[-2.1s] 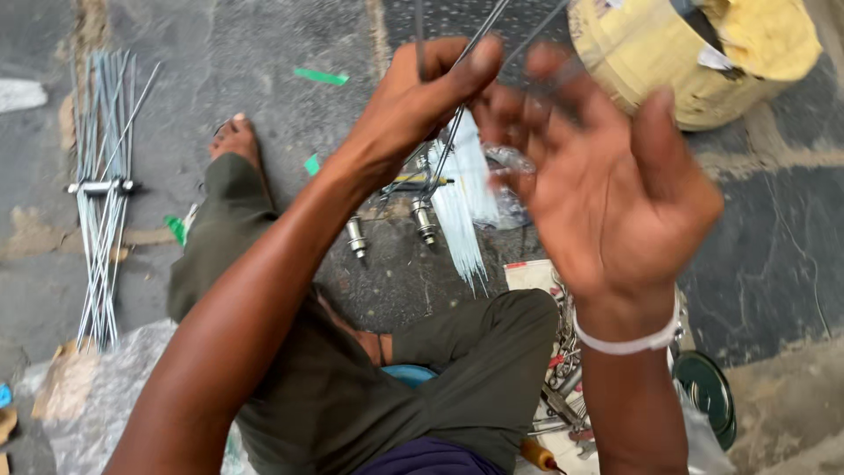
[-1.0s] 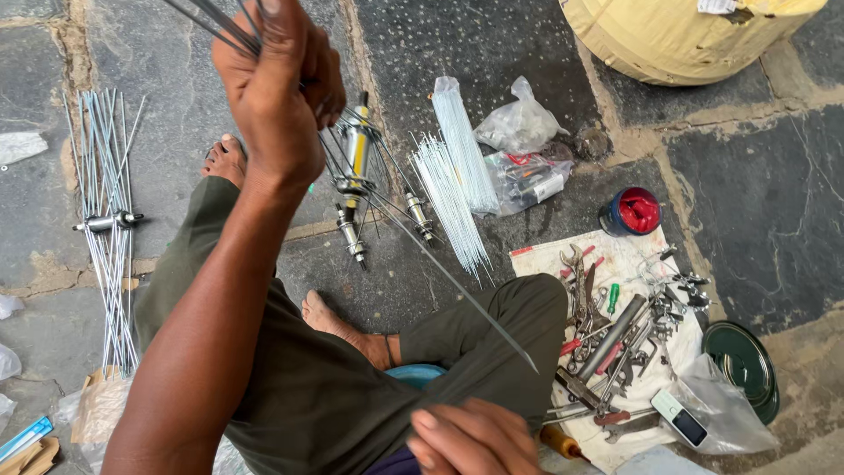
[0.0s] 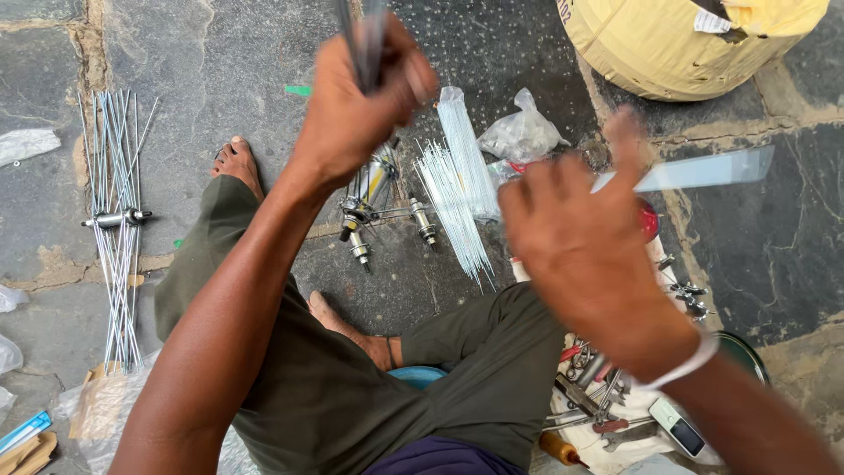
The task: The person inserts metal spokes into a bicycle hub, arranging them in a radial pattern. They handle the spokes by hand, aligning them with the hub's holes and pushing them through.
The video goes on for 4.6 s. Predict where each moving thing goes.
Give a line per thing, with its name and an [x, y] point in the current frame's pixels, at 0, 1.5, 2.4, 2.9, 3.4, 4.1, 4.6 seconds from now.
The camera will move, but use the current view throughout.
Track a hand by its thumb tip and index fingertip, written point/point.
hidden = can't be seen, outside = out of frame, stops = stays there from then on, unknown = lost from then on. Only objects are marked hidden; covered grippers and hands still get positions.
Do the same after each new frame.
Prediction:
bicycle hub laced with spokes: [369, 191] [382, 230] [356, 260] [373, 209] [346, 198] [402, 217] [389, 172]
left hand: [413, 73]/[396, 97] [490, 156]/[464, 152] outside [410, 50]/[414, 56] [445, 101]/[404, 115] [382, 2]/[380, 11] outside
right hand: [515, 215]/[521, 185] [545, 184]/[543, 170] [412, 305]/[381, 228] [374, 253]/[384, 248] [414, 284]/[428, 290] [427, 161]/[378, 185] [445, 273]/[444, 267]

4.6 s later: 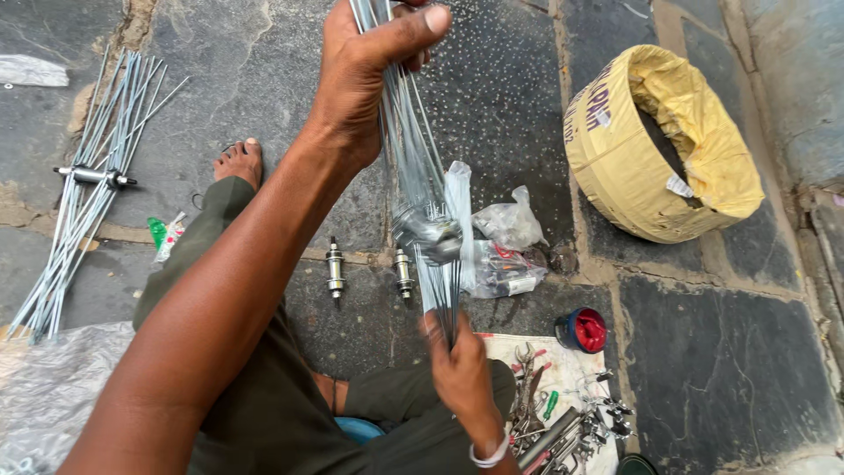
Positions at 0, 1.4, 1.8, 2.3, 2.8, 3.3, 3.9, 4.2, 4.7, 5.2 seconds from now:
bicycle hub laced with spokes: [430, 235] [358, 156] [302, 211] [211, 81] [128, 142] [131, 186] [157, 179] [142, 179] [126, 169] [102, 163]
bicycle hub laced with spokes: [95, 175] [95, 175] [95, 175] [95, 175] [95, 175] [95, 175] [95, 175] [112, 196] [97, 184] [110, 156]
left hand: [435, 22]/[419, 18] [181, 76]/[209, 118] [110, 210]/[166, 227] outside outside [5, 292]/[28, 282] [76, 251]/[10, 251] [68, 275]/[28, 249] [72, 255]/[20, 227] [201, 130]/[174, 115]
right hand: [437, 335]/[436, 329] [511, 228]/[507, 207] [452, 204]/[473, 197] [328, 54]/[360, 44] [176, 43]/[167, 38] [121, 84]/[55, 86] [128, 115]/[47, 93] [120, 122]/[77, 99] [103, 97]/[46, 67] [341, 58]/[322, 30]

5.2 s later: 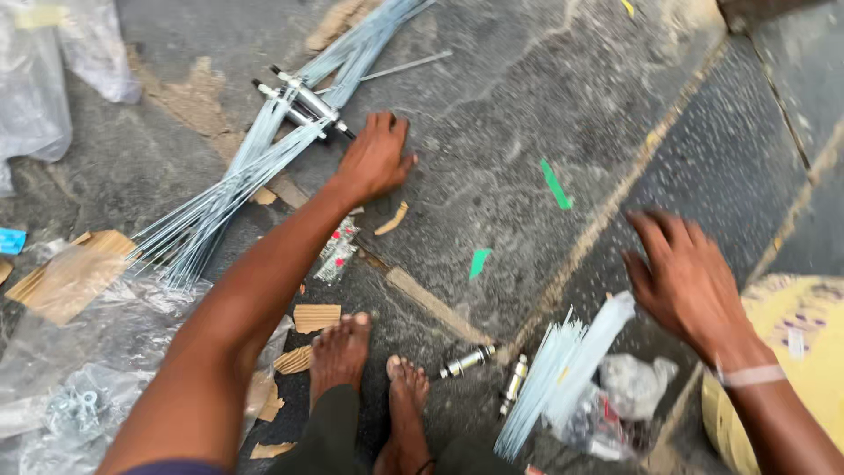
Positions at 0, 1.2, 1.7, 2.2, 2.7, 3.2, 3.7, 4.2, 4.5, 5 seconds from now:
steel hub with yellow label: [467, 362] hidden hidden [556, 435] outside [549, 455] [539, 464] [543, 460] outside [547, 462]
handful of metal spokes: hidden hidden hidden outside [608, 407] outside outside outside outside outside
left hand: [414, 161]/[401, 126] [386, 361]/[389, 337] [404, 421]/[408, 401] outside outside outside outside outside outside outside
right hand: [628, 260]/[635, 218] [566, 455]/[579, 463] [549, 437]/[561, 440] outside [579, 418]/[562, 417] outside outside outside outside outside

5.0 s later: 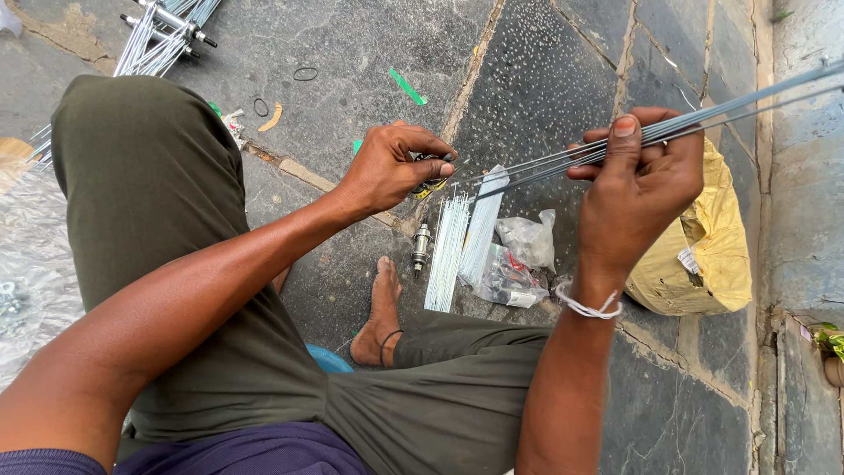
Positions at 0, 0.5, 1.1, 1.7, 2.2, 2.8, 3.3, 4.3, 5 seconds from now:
handful of metal spokes: [640, 137] [616, 128] [612, 133] [583, 132] [596, 138] [524, 126] [543, 129] [552, 136] [644, 157]
left hand: [451, 170]/[452, 157] [455, 177]/[457, 164] [456, 172]/[457, 160] [460, 178]/[462, 166] [461, 177]/[461, 166] [459, 182]/[461, 169] [457, 175]/[460, 165] [462, 183]/[460, 175] [462, 175]/[454, 168]
right hand: [616, 112]/[620, 113] [586, 111]/[590, 113] [567, 120]/[584, 123] [537, 122]/[553, 126] [558, 124]/[576, 128] [497, 130]/[508, 131] [545, 133]/[544, 132] [521, 139]/[523, 140] [602, 134]/[612, 142]

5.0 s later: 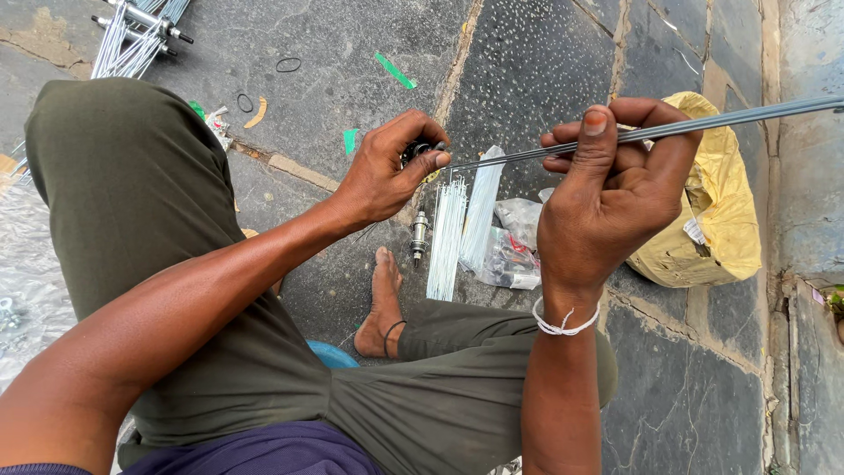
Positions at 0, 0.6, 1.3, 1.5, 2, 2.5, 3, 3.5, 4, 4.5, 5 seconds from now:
steel hub with yellow label: [422, 161] [427, 173] [427, 169] [426, 169] [427, 170] [427, 168] [428, 172] [426, 171] [432, 135] [460, 72] [446, 58]
handful of metal spokes: [640, 135] [534, 116] [621, 125] [617, 126] [498, 146] [621, 126] [600, 129] [433, 185] [416, 175] hidden hidden
left hand: [450, 160]/[442, 153] [453, 171]/[451, 163] [451, 166]/[450, 156] [451, 167]/[451, 159] [451, 167]/[451, 157] [450, 165]/[453, 157] [450, 167]/[454, 159] [449, 162]/[453, 155] [450, 114]/[451, 103] [490, 58]/[483, 52] [469, 60]/[465, 51]
right hand: [594, 111]/[605, 119] [517, 118]/[523, 119] [580, 111]/[586, 124] [575, 108]/[581, 122] [500, 142]/[510, 141] [583, 112]/[584, 121] [560, 119]/[560, 127] [457, 161]/[496, 133] [446, 233]/[455, 209] [490, 192]/[492, 195] [457, 231]/[466, 234]

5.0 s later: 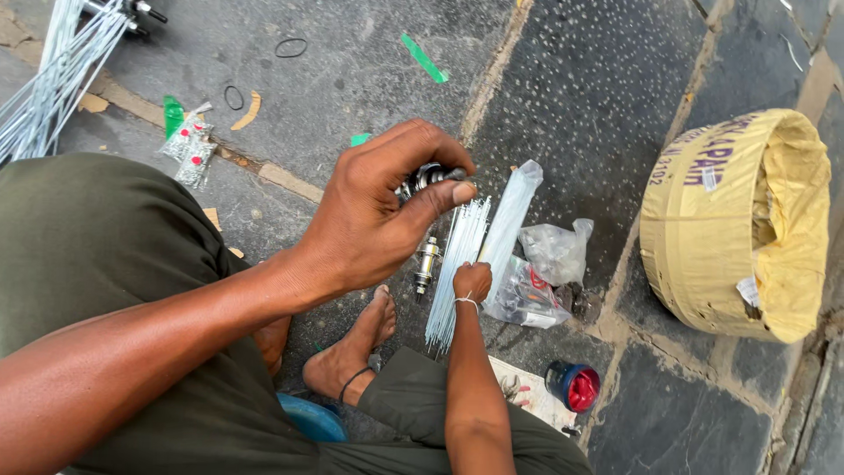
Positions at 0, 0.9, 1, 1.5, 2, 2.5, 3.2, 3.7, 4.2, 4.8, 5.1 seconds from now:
steel hub with yellow label: [429, 185] [423, 260] [421, 257] [420, 255] [424, 269] [423, 262] [423, 265] [422, 259] [420, 261] stops
handful of metal spokes: hidden [795, 307] [815, 394] [737, 449] [726, 276] [653, 323] [658, 355] [668, 343] [678, 378] [664, 342] [664, 333]
left hand: [463, 193]/[459, 176] [458, 259]/[461, 238] [449, 254]/[455, 232] [443, 253]/[452, 233] [450, 267]/[457, 247] [443, 260]/[450, 239] [444, 266]/[452, 247] [443, 256]/[452, 237] [444, 262]/[453, 240] [443, 267]/[452, 246] [442, 271]/[450, 251]
right hand: [466, 261]/[476, 265] outside outside outside [682, 267]/[706, 247] [619, 288]/[621, 288] [586, 315]/[599, 310] [588, 298]/[592, 296] [618, 322]/[654, 331] [587, 296]/[611, 311] [565, 282]/[590, 291]

